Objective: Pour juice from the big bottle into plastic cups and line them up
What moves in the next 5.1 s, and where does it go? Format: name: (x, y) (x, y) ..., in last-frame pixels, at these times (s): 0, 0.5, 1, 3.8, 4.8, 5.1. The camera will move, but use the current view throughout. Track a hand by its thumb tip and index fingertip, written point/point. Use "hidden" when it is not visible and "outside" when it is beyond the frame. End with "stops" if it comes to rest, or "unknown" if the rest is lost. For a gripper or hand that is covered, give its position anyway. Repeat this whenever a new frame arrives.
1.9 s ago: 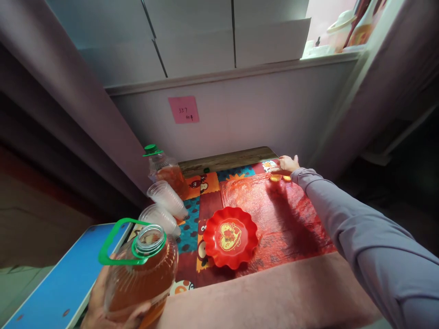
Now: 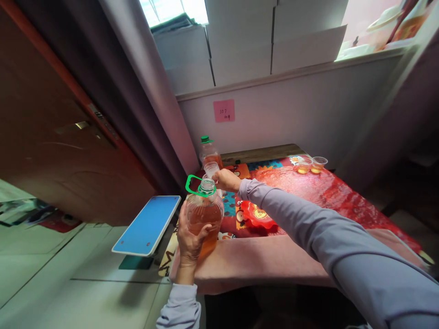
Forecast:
large juice bottle with green handle: (204, 218) (208, 216) (210, 215) (213, 223) (218, 222) (218, 221)
clear plastic cup: (213, 172) (248, 183) (261, 205) (264, 202) stops
left hand: (209, 223)/(185, 202) (214, 223)/(189, 201) (217, 221)/(191, 199) (184, 226)/(191, 216) stops
right hand: (214, 186)/(215, 186) (250, 185)/(250, 186) (267, 208)/(263, 203) unknown

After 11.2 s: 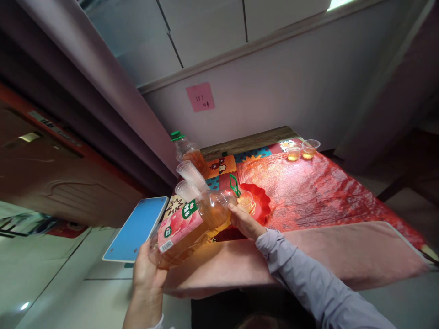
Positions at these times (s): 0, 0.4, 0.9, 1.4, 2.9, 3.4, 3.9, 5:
large juice bottle with green handle: (191, 229) (191, 229) (191, 229) (191, 229) (191, 229) (191, 229) (192, 228) (178, 234)
left hand: (156, 237)/(163, 225) (155, 238)/(161, 224) (156, 238)/(159, 224) (155, 237)/(160, 223) (156, 236)/(163, 223) (156, 237)/(162, 223) (160, 235)/(167, 223) (195, 238)/(170, 203)
right hand: (227, 205)/(215, 199) (226, 204)/(216, 198) (227, 204)/(215, 198) (226, 205)/(216, 200) (227, 204)/(215, 199) (227, 204)/(216, 198) (223, 205)/(215, 197) (180, 231)/(187, 205)

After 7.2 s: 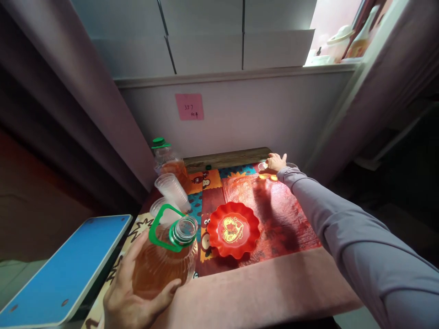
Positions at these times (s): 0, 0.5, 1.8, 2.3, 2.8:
large juice bottle with green handle: (165, 262) (157, 264) (149, 277) (152, 271) (155, 274)
clear plastic cup: hidden hidden (164, 196) (160, 198) (230, 234)
left hand: (175, 276)/(141, 237) (164, 272)/(132, 240) (164, 282)/(128, 246) (165, 278)/(129, 244) (167, 279)/(133, 243)
right hand: (259, 172)/(266, 167) (259, 175)/(265, 169) (172, 220)/(175, 220) (167, 205)/(171, 207) (235, 228)/(235, 231)

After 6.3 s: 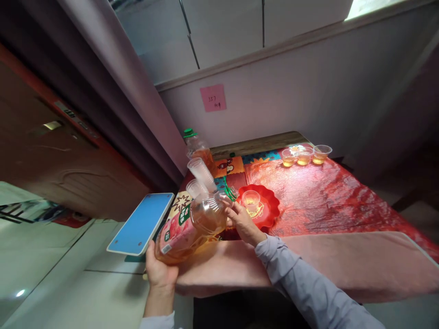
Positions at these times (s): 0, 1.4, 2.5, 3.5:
left hand: (153, 239)/(166, 226) (155, 229)/(166, 221) (155, 226)/(166, 218) (155, 226)/(167, 216)
right hand: (222, 208)/(218, 199) (230, 200)/(222, 197) stops

